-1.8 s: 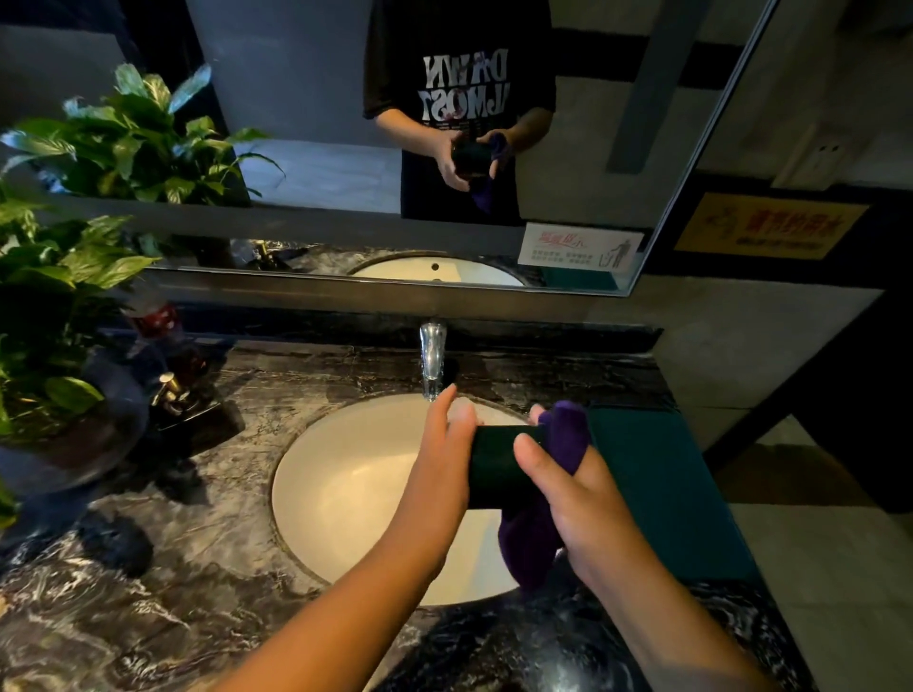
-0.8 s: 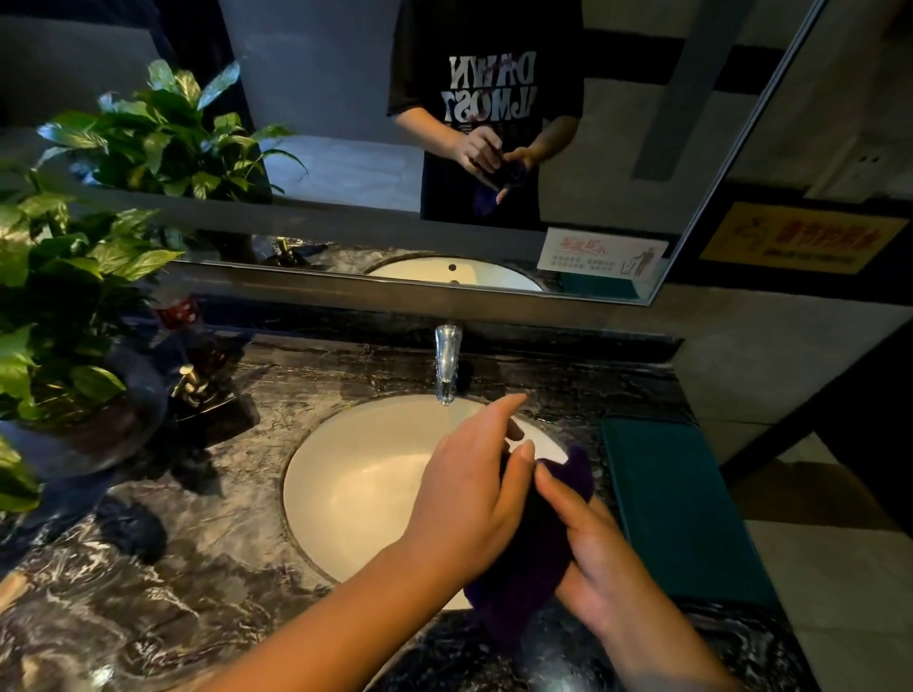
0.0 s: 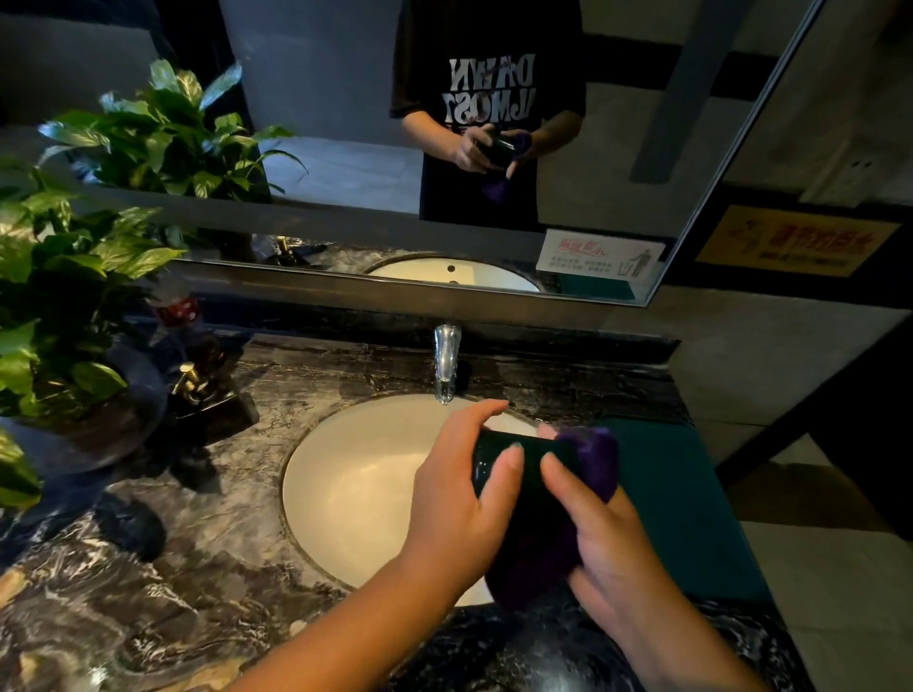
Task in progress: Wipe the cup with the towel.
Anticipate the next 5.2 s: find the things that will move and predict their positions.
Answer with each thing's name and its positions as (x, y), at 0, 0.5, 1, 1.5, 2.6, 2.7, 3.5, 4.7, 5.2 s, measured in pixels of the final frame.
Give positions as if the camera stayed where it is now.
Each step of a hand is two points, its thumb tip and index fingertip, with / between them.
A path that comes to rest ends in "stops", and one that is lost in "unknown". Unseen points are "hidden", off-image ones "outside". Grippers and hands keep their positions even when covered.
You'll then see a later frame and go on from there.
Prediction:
dark green metal cup: (519, 474) (506, 482) (511, 464) (507, 480) (465, 469) (459, 470) (491, 478) (506, 529) (523, 528)
purple towel: (545, 525) (565, 478) (571, 474) (571, 477) (548, 497) (551, 492) (547, 506) (556, 496) (540, 449)
left hand: (511, 441)/(510, 404) (492, 437)/(525, 456) (482, 408)/(503, 400) (492, 433)/(516, 448) (429, 445)/(453, 445) (418, 448)/(459, 459) (530, 478)/(495, 448) (549, 490)/(535, 501) (538, 469)/(572, 510)
right hand: (521, 472)/(529, 432) (507, 492)/(551, 394) (507, 464)/(550, 393) (509, 491)/(550, 396) (599, 450)/(557, 430) (611, 452)/(572, 427) (576, 449)/(524, 442) (528, 448)/(498, 435) (541, 416)/(486, 422)

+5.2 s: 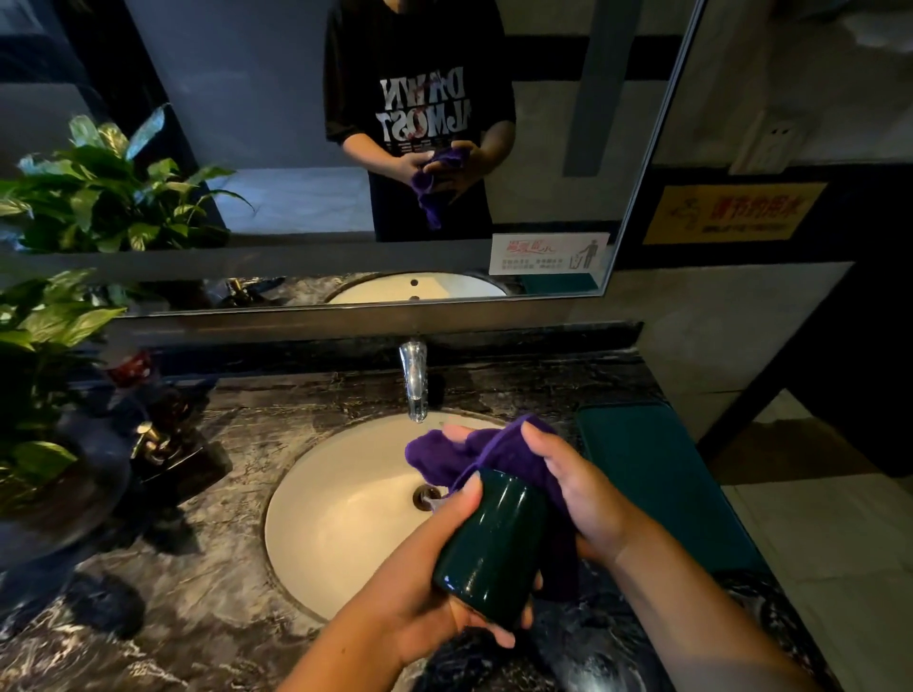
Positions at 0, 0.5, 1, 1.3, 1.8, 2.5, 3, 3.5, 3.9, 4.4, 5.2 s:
dark green metal cup: (494, 545) (502, 570) (505, 578) (497, 570) (507, 571) (479, 508) (460, 469) (454, 475) (476, 476) (432, 479) (415, 496)
purple towel: (505, 459) (515, 497) (497, 489) (496, 484) (491, 483) (521, 467) (522, 495) (530, 520) (534, 488) (514, 557) (538, 550)
left hand: (499, 484)/(543, 517) (529, 513)/(534, 535) (521, 503)/(542, 527) (535, 519)/(526, 532) (518, 496)/(535, 526) (443, 460)/(489, 468) (449, 428)/(483, 448) (441, 432)/(478, 444) (463, 429)/(495, 434) (407, 449)/(445, 453) (388, 460)/(447, 462)
right hand: (498, 427)/(450, 440) (493, 445)/(444, 466) (493, 441)/(437, 470) (493, 442)/(444, 470) (497, 429)/(444, 462) (528, 430)/(489, 424) (500, 479)/(502, 412) (565, 440)/(516, 417) (540, 428)/(512, 392) (547, 507)/(514, 493) (596, 534)/(554, 499)

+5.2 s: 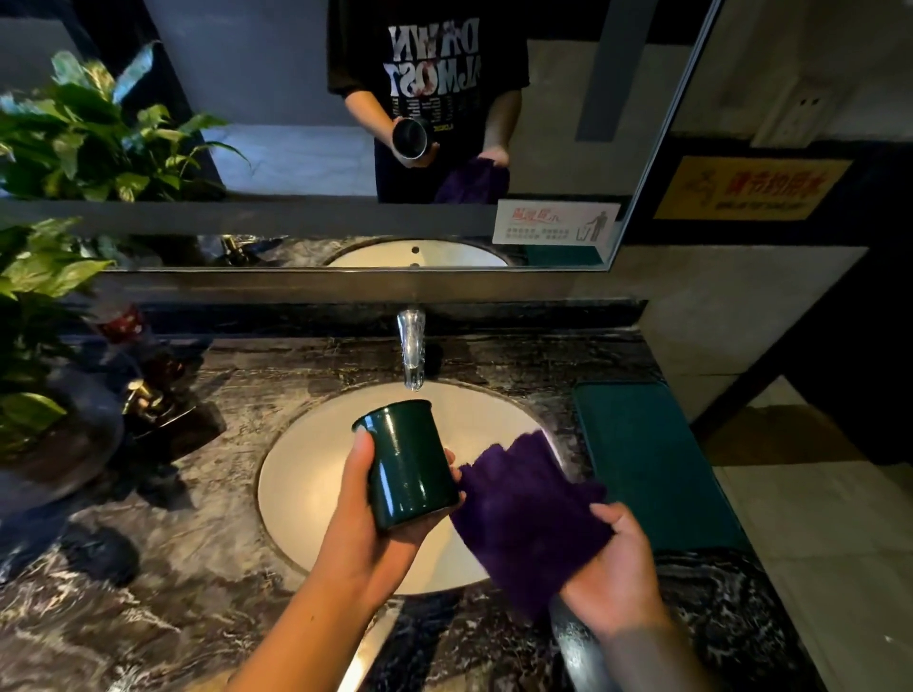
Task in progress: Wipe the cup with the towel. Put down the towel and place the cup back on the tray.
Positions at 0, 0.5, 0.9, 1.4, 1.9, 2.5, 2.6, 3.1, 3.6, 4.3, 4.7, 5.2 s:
dark green metal cup: (407, 464) (430, 473) (425, 500) (438, 534) (436, 550) (467, 552) (466, 544) (532, 467) (648, 451) (666, 424) (658, 430) (653, 432)
purple towel: (528, 521) (526, 498) (615, 516) (514, 631) (514, 642) (508, 625) stops
left hand: (380, 426)/(440, 432) (409, 440)/(444, 437) (408, 469)/(437, 466) (425, 504)/(452, 506) (424, 519)/(455, 519) (467, 512)/(487, 525) (468, 509)/(482, 515) (532, 438)/(540, 430) (648, 455)/(638, 429) (670, 440)/(664, 400) (659, 449)/(649, 409) (643, 460)/(622, 417)
right hand: (587, 509)/(547, 473) (574, 463)/(525, 455) (605, 514)/(593, 507) outside/(511, 614) (485, 648)/(509, 568) (479, 649)/(505, 564) (485, 635)/(506, 560) (545, 476)/(533, 444) (658, 468)/(651, 426) (676, 448)/(671, 402) (669, 455)/(665, 409) (670, 466)/(668, 424)

